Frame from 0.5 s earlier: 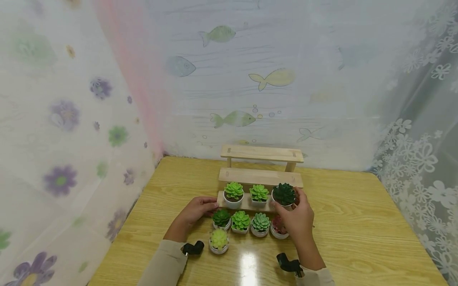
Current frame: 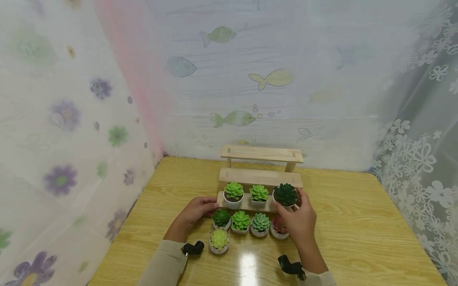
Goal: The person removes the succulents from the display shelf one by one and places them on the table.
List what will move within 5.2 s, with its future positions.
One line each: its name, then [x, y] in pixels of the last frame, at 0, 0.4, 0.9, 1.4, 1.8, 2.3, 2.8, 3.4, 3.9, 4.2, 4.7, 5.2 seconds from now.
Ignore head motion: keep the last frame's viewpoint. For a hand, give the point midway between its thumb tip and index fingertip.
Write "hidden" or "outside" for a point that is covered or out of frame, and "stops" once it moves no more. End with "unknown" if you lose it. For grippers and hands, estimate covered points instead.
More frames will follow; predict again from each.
dark green succulent in round white pot: [285, 196] [285, 198] [282, 206] [268, 216] [259, 225] [252, 232] [247, 238] [243, 241] stops
right hand: [283, 195] [282, 196] [278, 204] [266, 215] [254, 223] [248, 230] [242, 239] stops

